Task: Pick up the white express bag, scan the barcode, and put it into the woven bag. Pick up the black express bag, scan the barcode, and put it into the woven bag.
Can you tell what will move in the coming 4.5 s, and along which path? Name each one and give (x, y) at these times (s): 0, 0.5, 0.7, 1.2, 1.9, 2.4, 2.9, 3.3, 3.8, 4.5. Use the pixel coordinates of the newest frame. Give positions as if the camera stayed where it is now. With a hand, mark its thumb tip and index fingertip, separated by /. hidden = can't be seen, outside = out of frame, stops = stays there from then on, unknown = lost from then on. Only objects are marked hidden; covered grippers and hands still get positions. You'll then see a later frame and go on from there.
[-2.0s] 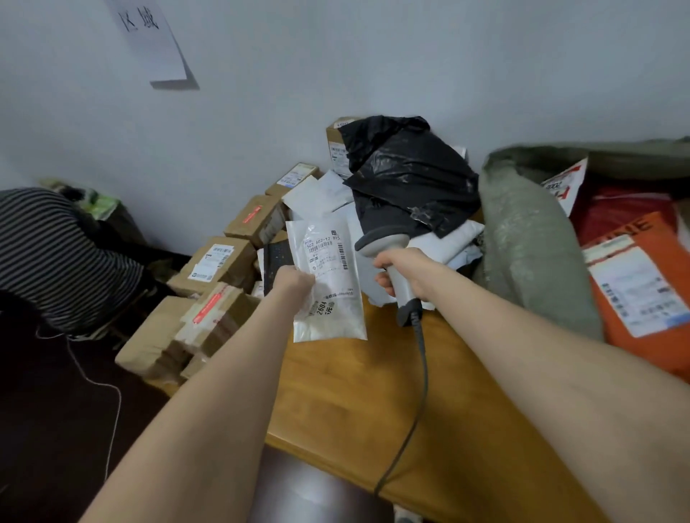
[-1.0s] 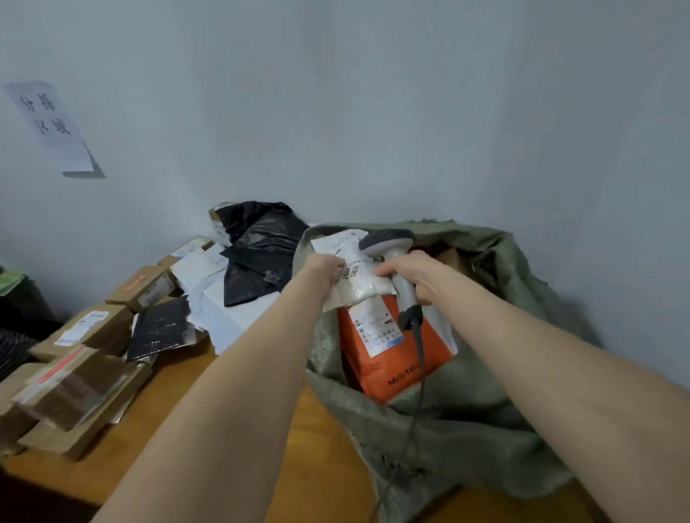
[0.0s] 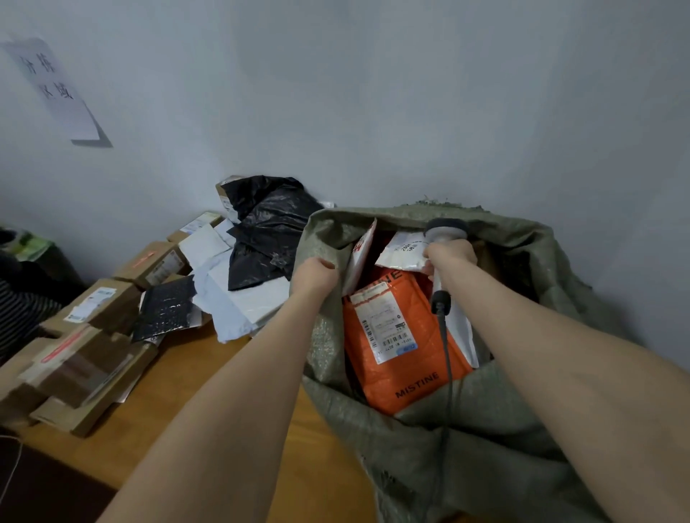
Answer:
black bubble express bag: (165, 308) (165, 308) (165, 308) (165, 308) (166, 310) (158, 292) (156, 252) (158, 255) stops
gray corded barcode scanner: (444, 259) (282, 307) (226, 332) (174, 328) (176, 300) (169, 288) (154, 265) (159, 257) (124, 253) (114, 254)
green woven sack: (447, 350) (443, 310) stops
left hand: (330, 271)/(335, 267) (227, 324)/(231, 319) (171, 345)/(177, 340) (126, 334)/(132, 331) (137, 299)/(138, 298) (141, 276)/(130, 274) (115, 249)/(124, 236) (119, 258)/(132, 258) (128, 260)/(135, 256) (128, 261)/(132, 258)
right hand: (422, 251)/(431, 256) (263, 305)/(264, 307) (207, 327)/(212, 327) (161, 327)/(161, 327) (162, 295)/(186, 296) (153, 281)/(174, 289) (140, 250)/(156, 259) (145, 255)/(161, 257) (111, 248)/(122, 251) (109, 251)/(106, 251)

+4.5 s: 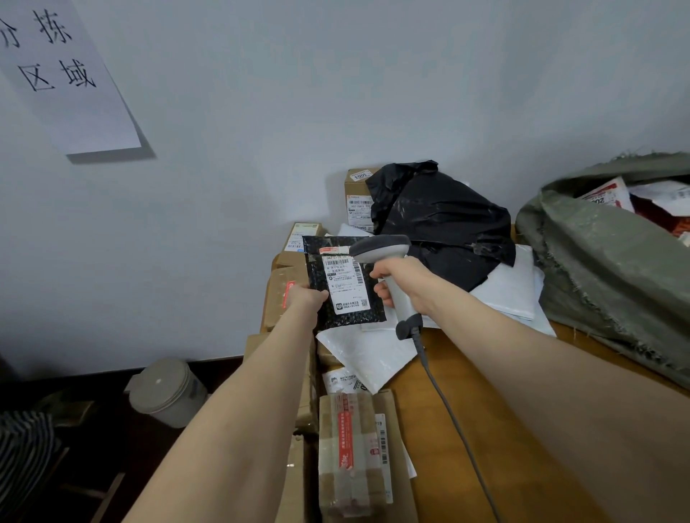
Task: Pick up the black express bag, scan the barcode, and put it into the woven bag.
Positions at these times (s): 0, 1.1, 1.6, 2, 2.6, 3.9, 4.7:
black bubble express bag: (345, 281) (434, 278) (550, 291) outside outside outside outside
gray corded barcode scanner: (392, 278) (487, 269) (571, 280) outside outside outside outside
green woven sack: (609, 259) (609, 259) (609, 259) (609, 259) (609, 259) (532, 300) (535, 281)
left hand: (328, 295)/(315, 291) (401, 299)/(394, 293) (487, 314)/(481, 307) (599, 291)/(622, 280) outside outside outside
right hand: (375, 278)/(376, 278) (473, 266)/(468, 266) (563, 281)/(544, 274) outside/(660, 252) outside outside outside

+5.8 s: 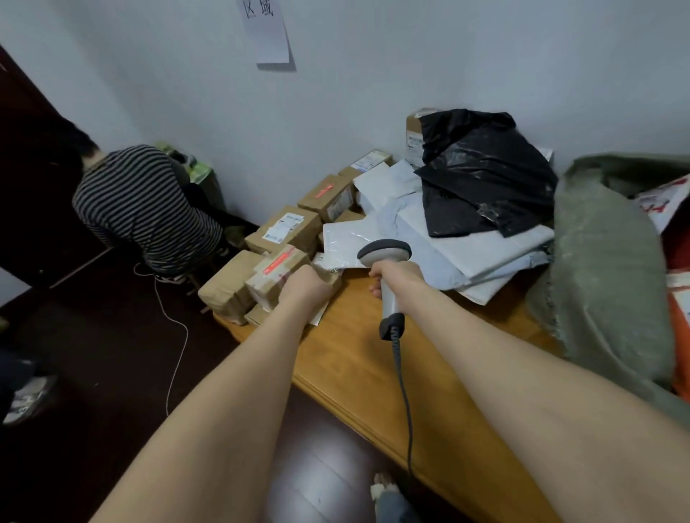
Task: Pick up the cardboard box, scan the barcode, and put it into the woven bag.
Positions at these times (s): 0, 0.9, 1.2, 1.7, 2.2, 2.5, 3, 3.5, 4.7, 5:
small cardboard box with red tape: (277, 275) (287, 283) (300, 262) (330, 222) (337, 218) (337, 181) (340, 172) (340, 199) (352, 233) (345, 235)
gray corded barcode scanner: (388, 283) (323, 265) (333, 245) (361, 215) (374, 210) (370, 210) (352, 198) (365, 210) (374, 223) (365, 225)
left hand: (330, 286)/(321, 285) (283, 240)/(276, 252) (293, 222)/(288, 230) (317, 181)/(319, 208) (320, 194)/(329, 208) (322, 173)/(325, 182) (330, 170)/(337, 181) (327, 191)/(326, 199) (338, 209)/(330, 217) (338, 216)/(330, 233)
right hand: (371, 276)/(378, 278) (308, 259)/(319, 264) (314, 235)/(326, 240) (345, 191)/(364, 207) (360, 182)/(380, 202) (360, 181)/(374, 203) (340, 172)/(347, 188) (357, 195)/(362, 204) (364, 199)/(378, 218) (354, 205)/(363, 218)

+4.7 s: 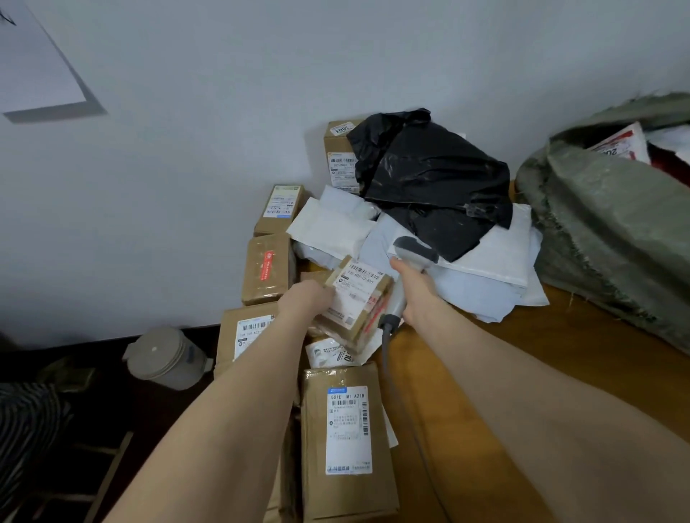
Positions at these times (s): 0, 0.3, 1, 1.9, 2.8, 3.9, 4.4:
small cardboard box with red tape: (354, 301) (350, 310) (304, 269) (306, 276) (391, 269) (666, 274) outside
gray corded barcode scanner: (402, 280) (395, 289) (370, 260) (365, 261) (457, 257) outside outside
left hand: (328, 284)/(311, 297) (344, 295)/(327, 317) (301, 290)/(277, 279) (307, 291)/(287, 285) (391, 284)/(386, 289) outside/(668, 303) outside
right hand: (382, 259)/(393, 271) (370, 271)/(376, 280) (345, 246)/(349, 259) (338, 253)/(342, 258) (435, 250)/(437, 256) outside outside

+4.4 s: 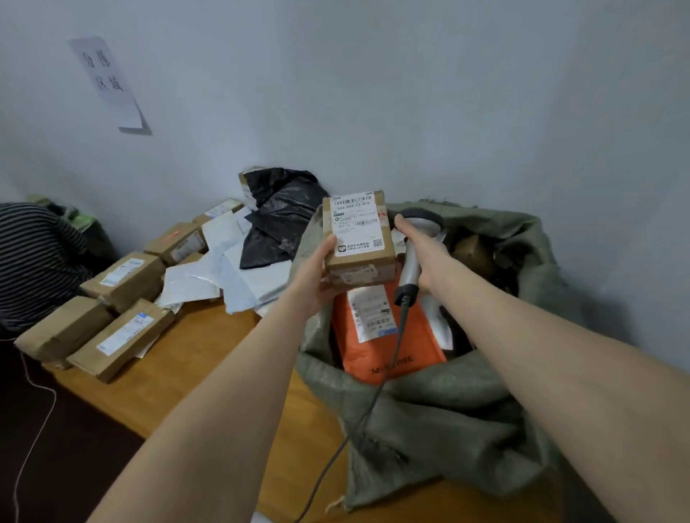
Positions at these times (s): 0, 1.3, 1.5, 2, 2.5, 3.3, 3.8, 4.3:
small cardboard box with red tape: (358, 237) (414, 212) (397, 221) (369, 227) (373, 232) (373, 232) (373, 232) hidden
gray corded barcode scanner: (414, 251) (447, 220) (435, 220) (399, 236) (405, 231) (284, 307) (160, 370) (135, 347)
green woven sack: (437, 340) (432, 282) (426, 289) (419, 289) (318, 270) stops
left hand: (339, 240)/(344, 255) (323, 168)/(329, 161) (321, 192)/(328, 186) (316, 201)/(309, 200) (330, 238)/(286, 214) (223, 329)/(204, 326) (108, 377)/(101, 370) (85, 348)/(85, 342)
right hand: (381, 215)/(397, 240) (416, 197)/(443, 219) (408, 206)/(441, 220) (380, 218)/(400, 233) (387, 222)/(392, 229) (256, 296)/(265, 306) (136, 360)/(143, 368) (118, 344)/(126, 346)

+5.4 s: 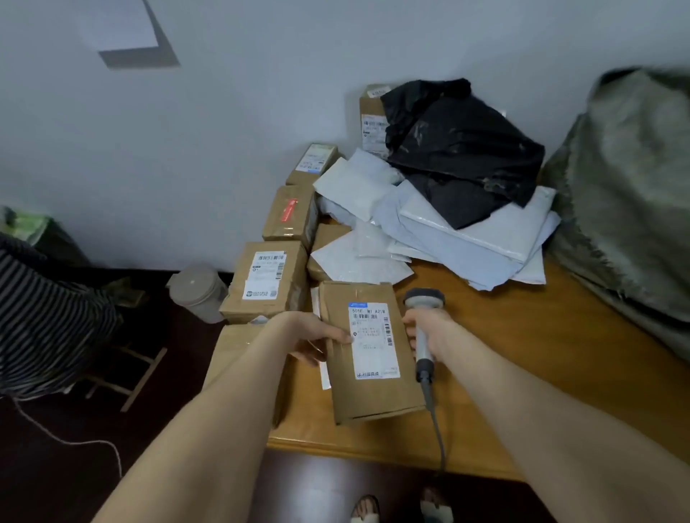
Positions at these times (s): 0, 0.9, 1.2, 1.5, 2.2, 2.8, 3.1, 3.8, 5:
flat cardboard box with blue-marked label: (369, 348) (336, 243) (334, 250) (334, 252) (338, 251) (396, 253) (435, 255) (636, 218) outside
gray corded barcode scanner: (424, 329) (411, 239) (383, 241) (382, 241) (406, 238) (472, 230) (510, 228) outside outside
left hand: (354, 341)/(332, 337) (318, 257)/(310, 245) (320, 261)/(308, 251) (322, 260)/(304, 251) (318, 257)/(305, 248) (375, 257)/(360, 255) (416, 261)/(398, 267) (639, 227)/(594, 238) outside
right hand: (399, 323)/(405, 324) (387, 225)/(393, 234) (363, 235)/(365, 240) (362, 236)/(361, 241) (388, 236)/(389, 235) (454, 226)/(457, 228) (493, 225)/(488, 230) outside outside

